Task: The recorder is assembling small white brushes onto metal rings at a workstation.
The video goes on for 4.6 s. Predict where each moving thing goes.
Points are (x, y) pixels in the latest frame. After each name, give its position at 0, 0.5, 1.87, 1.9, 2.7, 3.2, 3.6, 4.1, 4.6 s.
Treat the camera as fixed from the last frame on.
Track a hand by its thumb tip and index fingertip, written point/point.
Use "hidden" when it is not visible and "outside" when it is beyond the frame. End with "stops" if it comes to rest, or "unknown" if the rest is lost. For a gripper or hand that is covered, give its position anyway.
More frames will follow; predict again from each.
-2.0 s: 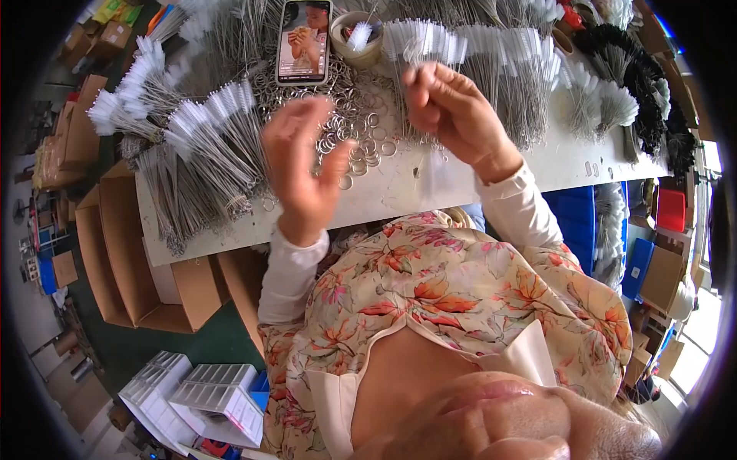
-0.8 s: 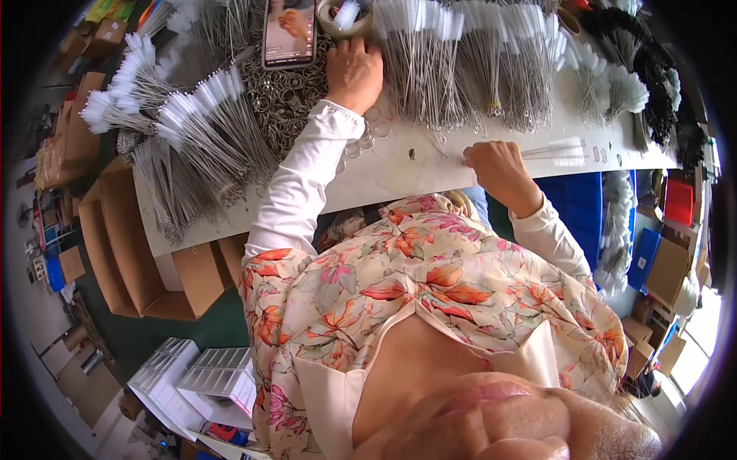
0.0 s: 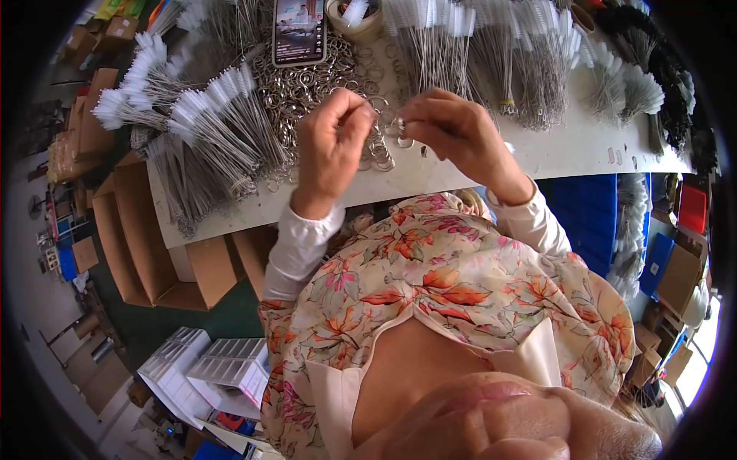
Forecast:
bunch of white wire brushes: (497, 145) (476, 132) hidden hidden hidden hidden hidden hidden hidden
metal ring: (378, 107) (368, 129) (342, 134) (341, 133) (350, 145) (353, 149) (350, 137) (339, 140) (350, 137)
left hand: (361, 107)/(366, 118) (356, 120)/(354, 120) (330, 147)/(325, 117) (326, 146)/(323, 116) (339, 154)/(340, 128) (353, 161)/(344, 133) (345, 146)/(335, 120) (329, 151)/(323, 116) (347, 148)/(339, 124)
right hand: (412, 133)/(408, 128) (378, 145)/(377, 144) (359, 133)/(356, 135) (355, 129)/(353, 135) (362, 143)/(361, 152) (364, 154)/(364, 157) (362, 141)/(363, 150) (365, 144)/(361, 151) (359, 140)/(355, 143)

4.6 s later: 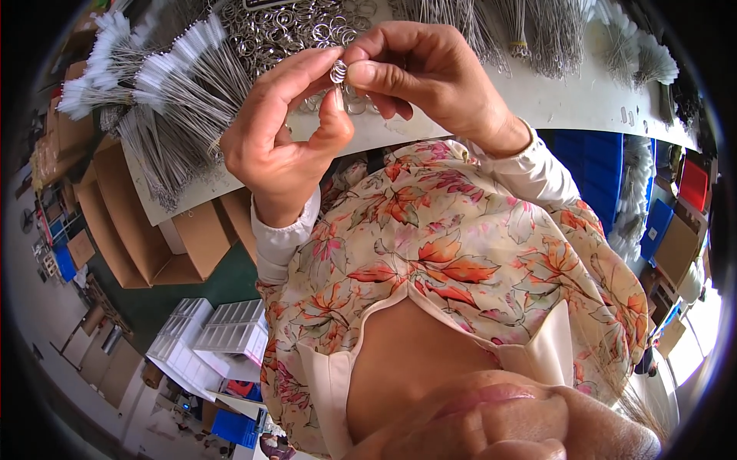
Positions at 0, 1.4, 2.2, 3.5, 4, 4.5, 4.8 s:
bunch of white wire brushes: hidden hidden (453, 103) (435, 93) (418, 97) stops
metal ring: (339, 72) (351, 84) (348, 92) (324, 109) stops
left hand: (336, 86)/(324, 57) (343, 94)/(344, 62) (361, 78)/(347, 63) (148, 95)/(152, 86) (158, 153)/(155, 159) (157, 153)/(154, 157) (157, 143)/(153, 147)
right hand: (352, 73)/(346, 79) (372, 100)/(370, 101) (380, 126)/(365, 119) (359, 121)/(348, 118) (452, 22)/(454, 13) outside outside

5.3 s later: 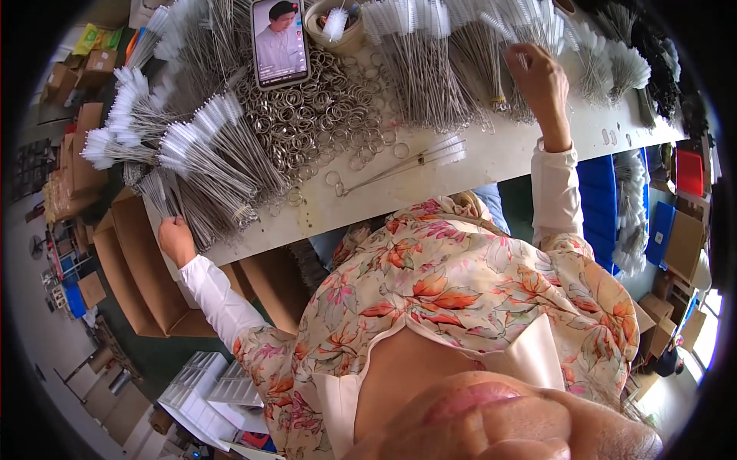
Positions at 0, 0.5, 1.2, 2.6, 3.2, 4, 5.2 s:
bunch of white wire brushes: (408, 163) (408, 163) (408, 163) (408, 163) (408, 161) (408, 158) (394, 171)
metal ring: (332, 179) (332, 179) (332, 179) (332, 179) (332, 179) (329, 176) (335, 154)
bunch of assorted white brushes: hidden (133, 220) (136, 228) (311, 221) (396, 158) (508, 169) (363, 151)
left hand: (178, 215)/(174, 220) (156, 231)/(155, 233) (159, 242)/(161, 231) (327, 137)/(328, 123) (431, 207)/(390, 103) (335, 188)/(328, 189) (331, 162)/(322, 132)
right hand: (511, 52)/(517, 49) (572, 36)/(566, 43) (600, 72)/(601, 74) (395, 108)/(373, 85) (397, 157)/(390, 158) (445, 176)/(444, 170) (370, 149)/(364, 159)

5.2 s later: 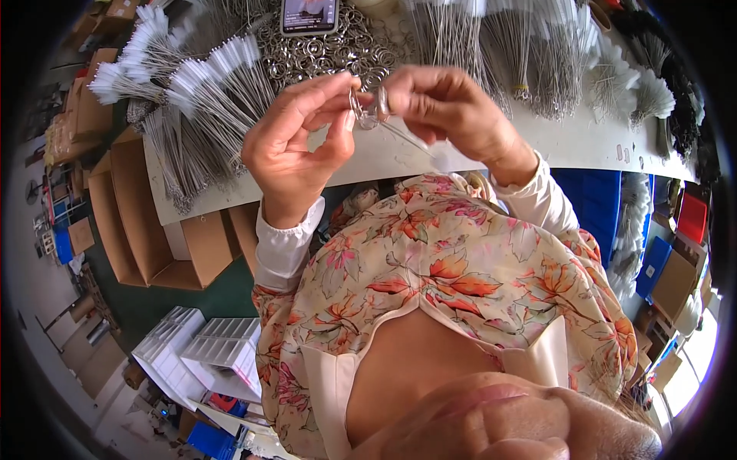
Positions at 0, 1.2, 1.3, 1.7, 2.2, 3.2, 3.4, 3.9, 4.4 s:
bunch of white wire brushes: (409, 138) (377, 105) (369, 108) (372, 118) (332, 107) (232, 146) (235, 142) (240, 148) (246, 155)
metal ring: (355, 101) (365, 73) (366, 84) (351, 91) (339, 133) (325, 185) (324, 186) (331, 183) (335, 184)
bunch of assorted white brushes: (385, 103) (376, 105) (368, 108) (372, 117) (332, 106) (233, 146) (235, 142) (240, 148) (246, 155)
left hand: (348, 111)/(345, 76) (324, 66)/(339, 66) (343, 68)/(349, 71) (328, 88)/(337, 72) (226, 41)/(263, 18) (243, 163)/(254, 142) (233, 169)/(250, 145) (231, 178)/(237, 148) (226, 184)/(230, 154)
right hand: (393, 102)/(384, 113) (383, 87)/(372, 84) (380, 82)/(370, 80) (368, 84)/(360, 87) (331, 73)/(323, 58) (282, 149)/(278, 175) (282, 144)/(271, 172) (280, 139)/(271, 173) (295, 163)/(260, 171)

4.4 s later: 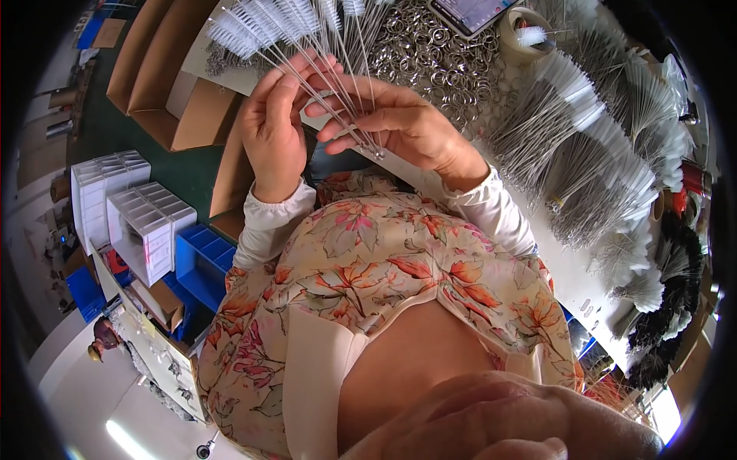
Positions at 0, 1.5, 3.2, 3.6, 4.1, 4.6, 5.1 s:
bunch of white wire brushes: (322, 67) (340, 62) (337, 66) (288, 110) (290, 124) hidden hidden
bunch of assorted white brushes: (322, 67) (340, 62) (337, 66) (288, 110) (290, 124) hidden hidden
left hand: (285, 76)/(309, 54) (320, 79)/(324, 72) (296, 68)/(314, 70) (273, 117)/(317, 107) (279, 130)/(282, 126) (203, 118)/(211, 105) outside
right hand: (357, 109)/(320, 89) (358, 96)/(347, 84) (348, 109)/(338, 102) (330, 152)/(312, 143) (393, 119)/(379, 113) (430, 95)/(415, 88) (615, 118)/(602, 98)

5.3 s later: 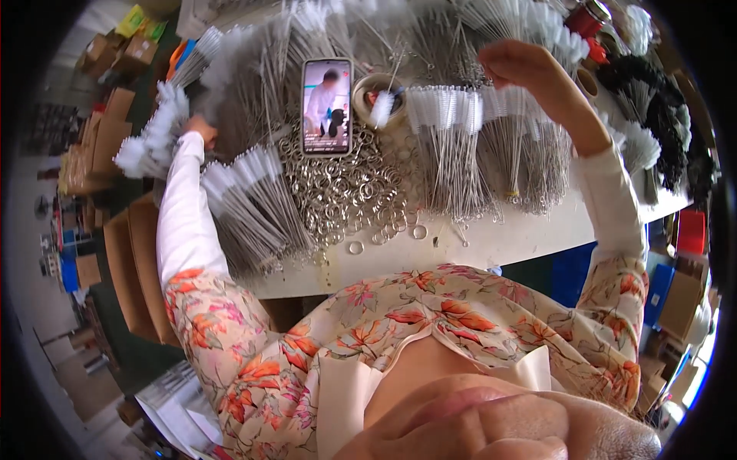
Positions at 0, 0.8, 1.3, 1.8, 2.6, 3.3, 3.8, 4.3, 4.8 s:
few small white wire brushes: hidden (142, 104) (157, 107) (184, 96) (238, 58) (157, 139) (165, 257) (190, 263) (296, 178)
left hand: (216, 130)/(208, 136) (159, 108)/(159, 110) (162, 112)/(168, 113) (177, 102)/(182, 103) (259, 73)/(255, 79) (176, 164)/(184, 153) (178, 273)/(189, 255) (207, 292)/(218, 278) (358, 212)/(358, 188)
right hand: (494, 63)/(479, 58) (413, 59)/(400, 56) (407, 10)/(405, 21) (400, 33)/(404, 34) outside (474, 7)/outside (574, 22)/(573, 20) (560, 36)/(559, 34) (492, 109)/(465, 89)

